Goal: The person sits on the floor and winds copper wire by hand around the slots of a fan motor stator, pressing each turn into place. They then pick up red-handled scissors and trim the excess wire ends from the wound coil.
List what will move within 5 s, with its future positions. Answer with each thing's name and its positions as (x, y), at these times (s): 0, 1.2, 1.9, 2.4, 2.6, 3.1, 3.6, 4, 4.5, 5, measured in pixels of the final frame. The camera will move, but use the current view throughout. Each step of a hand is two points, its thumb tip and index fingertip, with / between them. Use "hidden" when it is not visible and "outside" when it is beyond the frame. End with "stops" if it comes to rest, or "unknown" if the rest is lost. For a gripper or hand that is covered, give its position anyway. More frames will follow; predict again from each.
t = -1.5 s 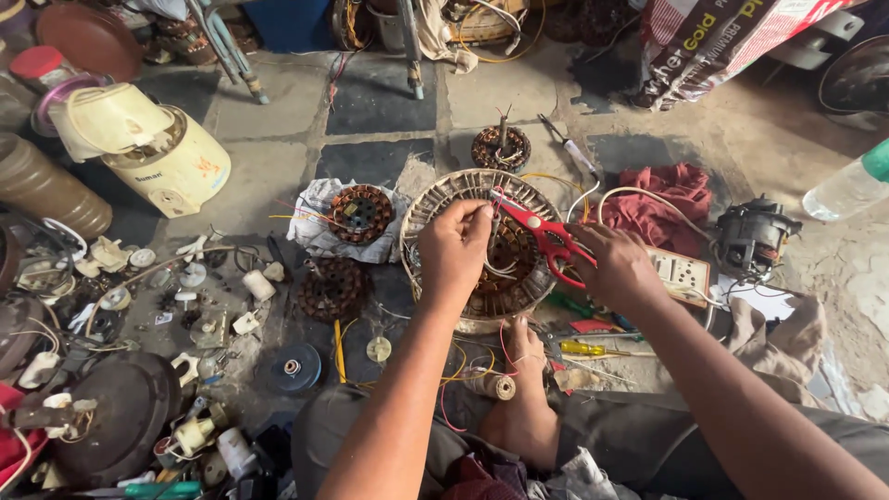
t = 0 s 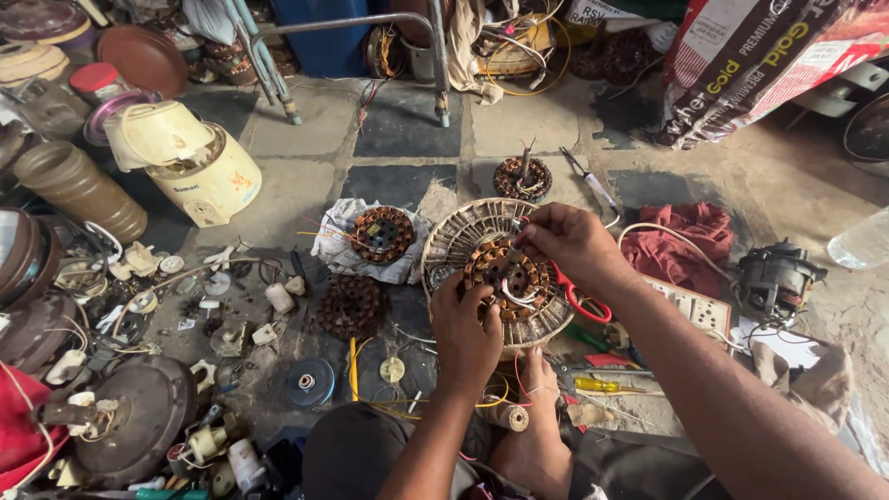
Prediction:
red-handled wire stripper: (590, 364) (590, 364) (590, 364) (590, 364) (588, 369) (584, 381) (579, 392) (574, 410) (591, 430) (620, 463)
left hand: (495, 310)/(487, 291) (498, 308)/(498, 288) (499, 294)/(491, 266) (517, 256)/(511, 246) (537, 242)/(521, 235) (529, 237)/(529, 230) (544, 229)/(538, 223) (537, 234)/(535, 223) (533, 268)/(497, 223) (628, 498)/(633, 402)
right hand: (530, 230)/(524, 228) (529, 231)/(526, 229) (525, 231)/(522, 228) (562, 267)/(561, 267) (595, 381)/(598, 361) (571, 426)/(583, 361) (590, 374)/(609, 361) (553, 384)/(597, 372) (584, 400)/(616, 380) (619, 419)/(633, 358)

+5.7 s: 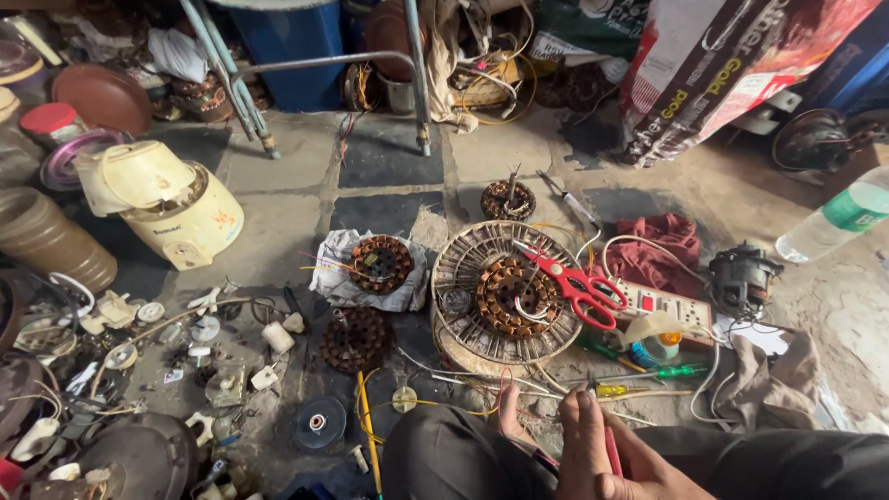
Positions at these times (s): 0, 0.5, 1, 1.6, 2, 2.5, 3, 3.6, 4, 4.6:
red-handled wire stripper: (603, 432) (615, 261) (601, 266) (596, 263) (596, 266) (596, 270) (641, 279) (597, 262) (598, 265) (735, 218)
left hand: (590, 399)/(586, 384) (562, 237)/(546, 231) (561, 243)/(557, 241) (560, 247)/(560, 242) stops
right hand: (608, 477)/(589, 405) (616, 294)/(619, 243) (612, 301)/(604, 230) (607, 299)/(605, 227) (599, 297)/(608, 246) (599, 308)/(593, 267) (637, 298)/(643, 238) (597, 294)/(607, 230) (597, 295)/(613, 243) (670, 239)/(684, 220)

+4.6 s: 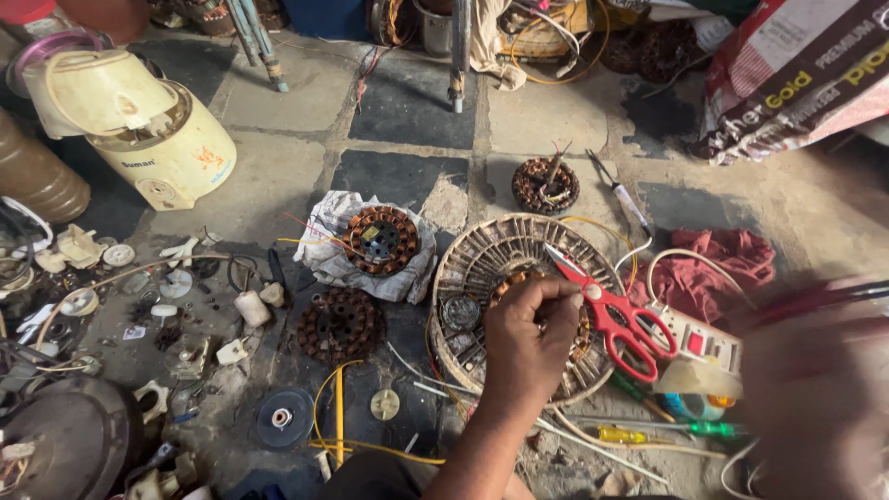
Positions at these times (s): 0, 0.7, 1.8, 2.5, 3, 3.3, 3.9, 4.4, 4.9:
red-handled wire stripper: (827, 299) (646, 481) (649, 462) stops
yellow wire: (364, 446) (364, 446) (364, 446) (331, 417) outside outside (424, 435) (400, 426) (418, 437)
thin yellow test lead wire: (611, 231) (611, 231) (611, 231) (611, 231) (611, 231) (611, 231) (611, 231) (626, 231) (644, 251)
left hand: (573, 293)/(574, 290) (478, 313)/(480, 308) (305, 426)/(302, 424) (320, 419)/(329, 437) outside outside (429, 450)/(441, 434) (377, 376)/(385, 363) (384, 378)/(390, 371)
right hand: (723, 306)/(748, 282) outside/(665, 430) outside outside outside/(432, 466) (513, 481)/(475, 486) (629, 426)/(581, 376) (641, 324)/(614, 302) (669, 314)/(671, 298)

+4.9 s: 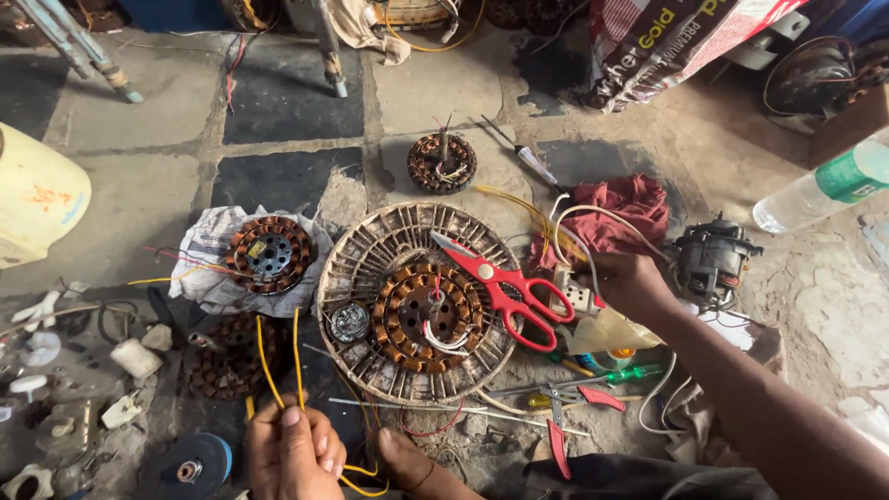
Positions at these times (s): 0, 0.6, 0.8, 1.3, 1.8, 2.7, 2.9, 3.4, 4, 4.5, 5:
yellow wire: (333, 465) (325, 399) (434, 386) (331, 275) (370, 286) (368, 285) (366, 286) (363, 289) (360, 285) (340, 292) (373, 325)
thin yellow test lead wire: (542, 222) (512, 213) (512, 213) (525, 253) (516, 254) stops
left hand: (292, 412)/(301, 401) (350, 411)/(352, 402) (450, 418)/(453, 413) (315, 312)/(331, 292) (355, 304)/(366, 295) (349, 301)/(360, 292) (346, 305)/(356, 293) (342, 311)/(355, 299) (340, 308)/(350, 294) (320, 317)/(327, 295) (348, 345)/(362, 328)
right hand: (575, 278)/(576, 262) (615, 282)/(609, 270) (493, 422)/(470, 396) (549, 338)/(538, 338) (521, 337)/(513, 326) (517, 340)/(507, 328) (519, 337)/(510, 327) stops

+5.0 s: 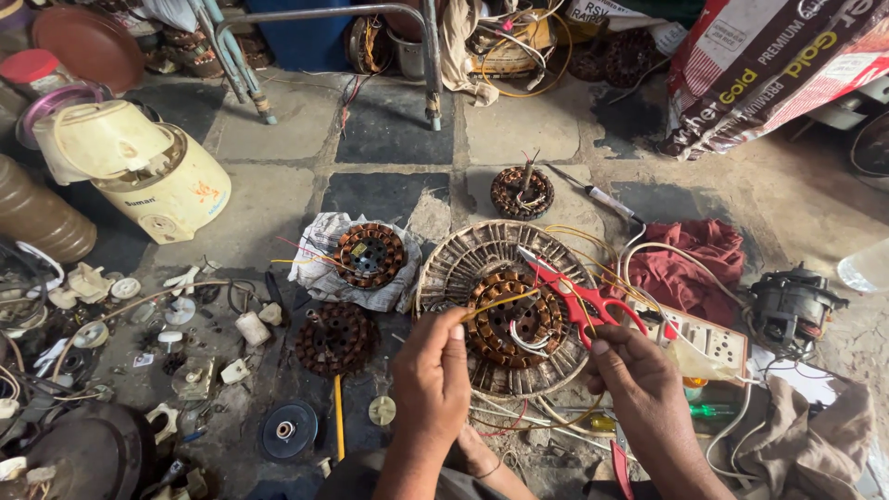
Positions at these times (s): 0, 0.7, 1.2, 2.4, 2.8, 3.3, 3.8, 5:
yellow wire: (469, 314) (469, 313) (468, 308) (440, 356) (441, 351) (441, 350) (441, 352) (450, 373)
thin yellow test lead wire: (590, 275) (601, 272) (605, 256) (599, 280) (600, 270) (600, 272) (603, 272) (609, 255)
left hand: (454, 324)/(464, 313) (449, 322)/(455, 314) (446, 318)/(453, 309) (433, 359)/(433, 357) (433, 358)/(433, 356) (432, 360)/(431, 357) (433, 359)/(431, 358) (447, 389)/(458, 385)
right hand: (598, 345)/(589, 341) (611, 337)/(602, 326) (614, 313)/(607, 299) (611, 342)/(601, 323) (596, 323)/(587, 305) (611, 325)/(601, 306) (611, 353)/(599, 333) (521, 428)/(523, 413)

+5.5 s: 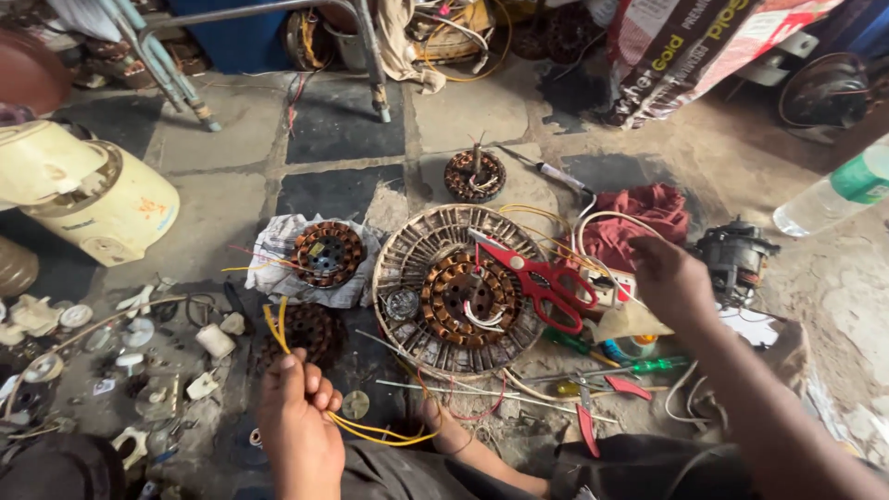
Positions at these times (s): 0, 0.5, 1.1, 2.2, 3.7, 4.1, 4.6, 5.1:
yellow wire: (347, 424) (364, 409) (340, 420) outside stops
thin yellow test lead wire: (558, 229) (570, 235) (611, 206) (567, 215) stops
spool of white thread: hidden hidden hidden hidden hidden outside (388, 464) outside
left hand: (287, 358)/(301, 357) (312, 342)/(324, 342) (267, 380)/(264, 366) (418, 418)/(418, 399) outside outside/(533, 490) (417, 486)/(378, 465) outside
right hand: (634, 255)/(632, 239) (625, 296)/(617, 263) (611, 262)/(632, 256) outside (700, 451)/(693, 444) (724, 423)/(722, 420) (802, 385)/(786, 389) outside/(689, 464)

